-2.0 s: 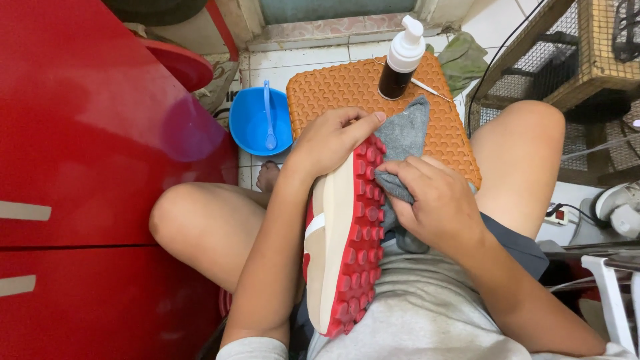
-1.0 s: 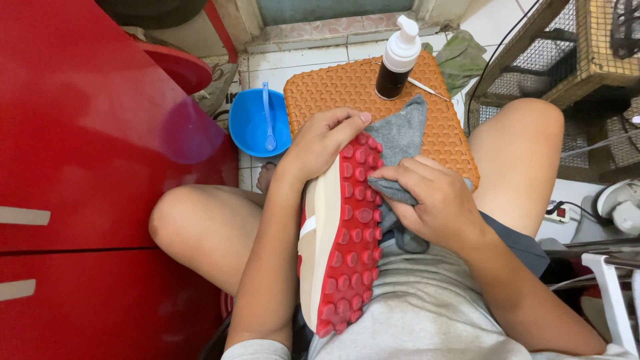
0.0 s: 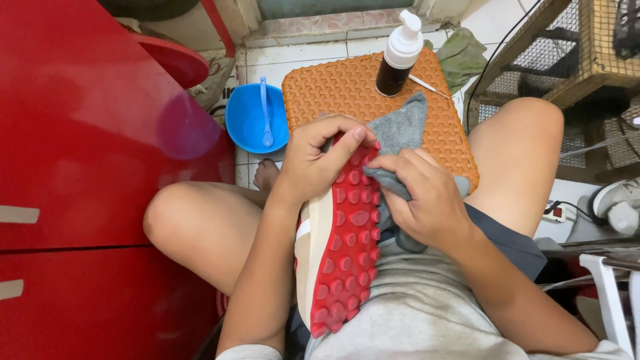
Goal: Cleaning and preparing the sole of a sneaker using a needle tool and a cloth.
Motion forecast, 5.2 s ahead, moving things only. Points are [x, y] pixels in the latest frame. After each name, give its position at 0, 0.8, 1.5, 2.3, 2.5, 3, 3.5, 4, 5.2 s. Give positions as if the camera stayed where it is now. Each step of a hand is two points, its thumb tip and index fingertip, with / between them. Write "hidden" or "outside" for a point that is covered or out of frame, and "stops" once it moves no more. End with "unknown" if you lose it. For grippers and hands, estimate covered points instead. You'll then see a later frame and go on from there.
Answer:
sneaker with red studded sole: [339, 233] [339, 232] [339, 233] [340, 234] [340, 233] [341, 234] [342, 219] [360, 211] [354, 217]
gray wiping cloth: [395, 189] [397, 184] [397, 187] [403, 186] [406, 183] [394, 198] [394, 201] [430, 218] [432, 214]
left hand: [363, 130]/[374, 141] [362, 128]/[374, 137] [366, 129]/[376, 138] [369, 127]/[378, 139] [366, 126]/[377, 137] [351, 128]/[366, 124] [378, 253]/[381, 235] [409, 253]/[404, 219] [379, 244]/[389, 236]
right hand: [378, 178]/[371, 163] [380, 174]/[377, 157] [381, 178]/[375, 167] [385, 179]/[381, 166] [392, 174]/[388, 162] [369, 188]/[363, 178] [390, 201]/[366, 181] [415, 213]/[413, 192] [417, 200]/[420, 189]

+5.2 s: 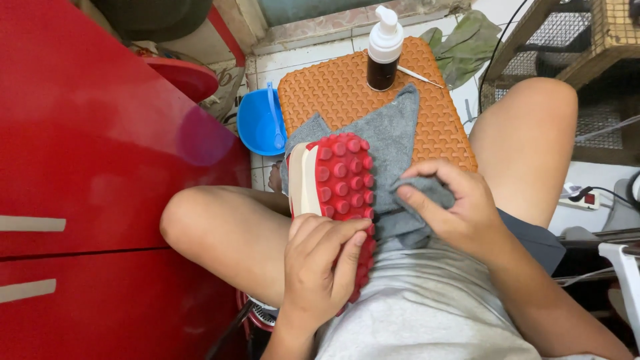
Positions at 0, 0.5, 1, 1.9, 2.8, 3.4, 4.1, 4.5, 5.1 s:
sneaker with red studded sole: [333, 210] [331, 225] [337, 225] [364, 212] stops
gray wiping cloth: [418, 204] [394, 206] [384, 224] [425, 198] [410, 200] [414, 183] [418, 176] stops
left hand: [357, 235]/[369, 227] [328, 200]/[307, 171] [345, 146]/[336, 125] [384, 131]/[384, 128] [376, 128]/[378, 121] [368, 121]/[373, 115] [361, 116]/[376, 116] stops
right hand: [403, 191]/[406, 180] [369, 201]/[368, 182] [359, 228]/[362, 213] [414, 188]/[411, 174] [396, 204]/[388, 181] [391, 155]/[394, 146] [396, 146]/[395, 139] [396, 154]/[382, 141] [399, 154]/[383, 141]

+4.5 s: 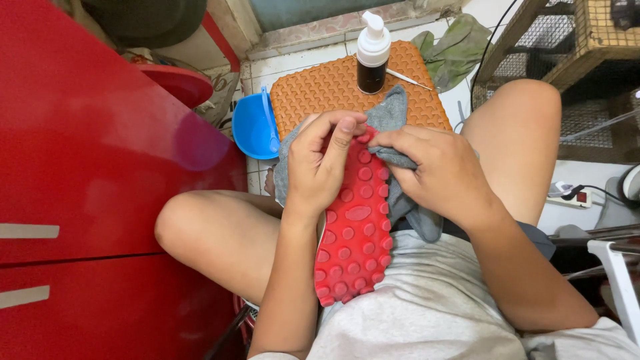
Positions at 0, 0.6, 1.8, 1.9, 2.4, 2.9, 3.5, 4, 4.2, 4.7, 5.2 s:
gray wiping cloth: [402, 180] [403, 176] [403, 174] [403, 168] [399, 172] [398, 178] [405, 175] [401, 193] [403, 178] [398, 193] [394, 201]
left hand: [347, 119]/[365, 118] [347, 119]/[363, 118] [320, 120]/[360, 121] [322, 121]/[362, 121] [328, 116]/[361, 118] stops
right hand: [385, 153]/[371, 142] [388, 154]/[373, 141] [385, 163]/[378, 150] [385, 158]/[379, 143] [383, 167]/[377, 152] [384, 178]/[377, 162] [387, 170]/[381, 155] [387, 195]/[380, 179] [388, 180]/[385, 154] [388, 192]/[374, 179] [381, 202]/[368, 190]

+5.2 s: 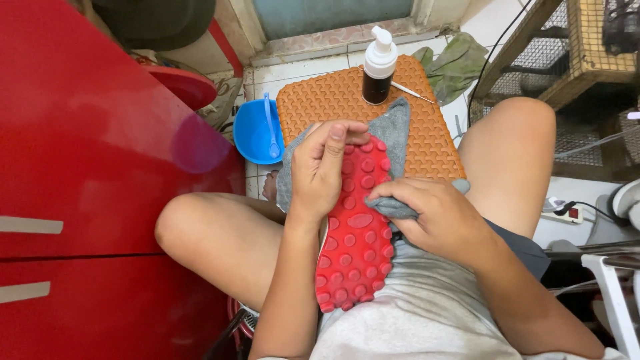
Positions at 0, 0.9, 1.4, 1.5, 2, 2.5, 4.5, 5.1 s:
gray wiping cloth: [396, 209] [391, 201] [382, 173] [380, 163] [377, 163] [376, 169] [395, 172] [415, 181]
left hand: [337, 125]/[366, 127] [339, 126]/[368, 129] [334, 125]/[367, 128] [335, 127]/[367, 127] [328, 130]/[360, 115] [326, 130]/[360, 114] [375, 213]/[377, 224] [381, 148]/[394, 142]
right hand: [383, 210]/[371, 197] [370, 205]/[368, 182] [361, 169]/[362, 156] [362, 156]/[362, 144] [367, 161]/[360, 146] [367, 171]/[361, 154] [368, 168]/[368, 158] [400, 170]/[395, 168]

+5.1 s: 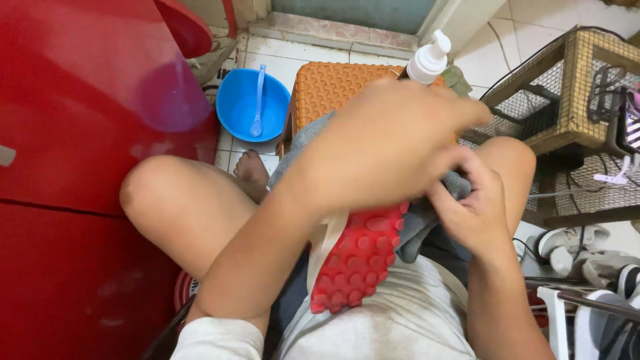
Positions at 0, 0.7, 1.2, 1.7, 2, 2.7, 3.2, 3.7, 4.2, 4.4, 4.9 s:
sneaker with red studded sole: [355, 230] [359, 216] [357, 215] [360, 215] [366, 216] [370, 211] stops
gray wiping cloth: [445, 195] [418, 191] [393, 213] [398, 225] [499, 175] [432, 120] [404, 110] [405, 120] [409, 123] [409, 121] [408, 114]
white-handled needle pick: [430, 102] [430, 102] [430, 102] [430, 102] [430, 102] hidden hidden [435, 111] [490, 123] [521, 129] [446, 125]
left hand: [447, 155]/[462, 152] [408, 126]/[427, 119] [409, 127]/[425, 119] [410, 129]/[426, 124] [414, 136]/[423, 130] [354, 111]/[389, 71] [371, 96]/[370, 79] [360, 92]/[364, 92] [360, 91]/[360, 90] [359, 91]/[363, 89] [364, 94]/[370, 80]
right hand: [431, 181]/[427, 178] [396, 188]/[393, 174] [376, 206]/[371, 194] [390, 224]/[378, 205] [518, 162]/[528, 125] [469, 110]/[462, 98] [441, 122]/[438, 111] [444, 116]/[445, 119] [519, 118]/[514, 126] [530, 130]/[521, 135] [455, 159]/[457, 125]

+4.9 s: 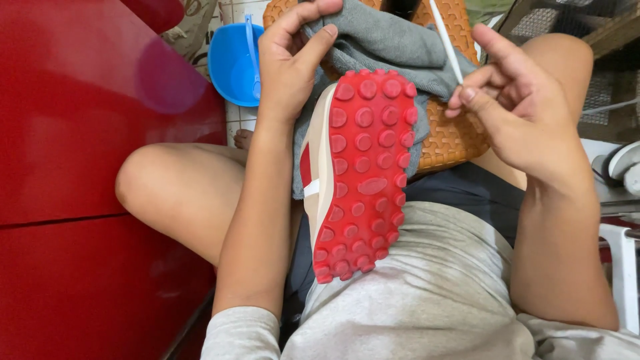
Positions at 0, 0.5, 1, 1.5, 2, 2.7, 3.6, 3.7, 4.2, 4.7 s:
white-handled needle pick: [447, 45] [522, 60] [455, 150] [450, 144] stops
left hand: [331, 28]/[334, 5] [335, 29]/[337, 6] [339, 39]/[344, 7] [349, 64]/[350, 3] [351, 64]/[350, 1] [351, 63]/[349, 3] stops
right hand: [465, 90]/[463, 42] [496, 83]/[489, 108] [439, 156]/[413, 144] [433, 154]/[411, 143] [433, 153]/[409, 144] [439, 149]/[414, 142] stops

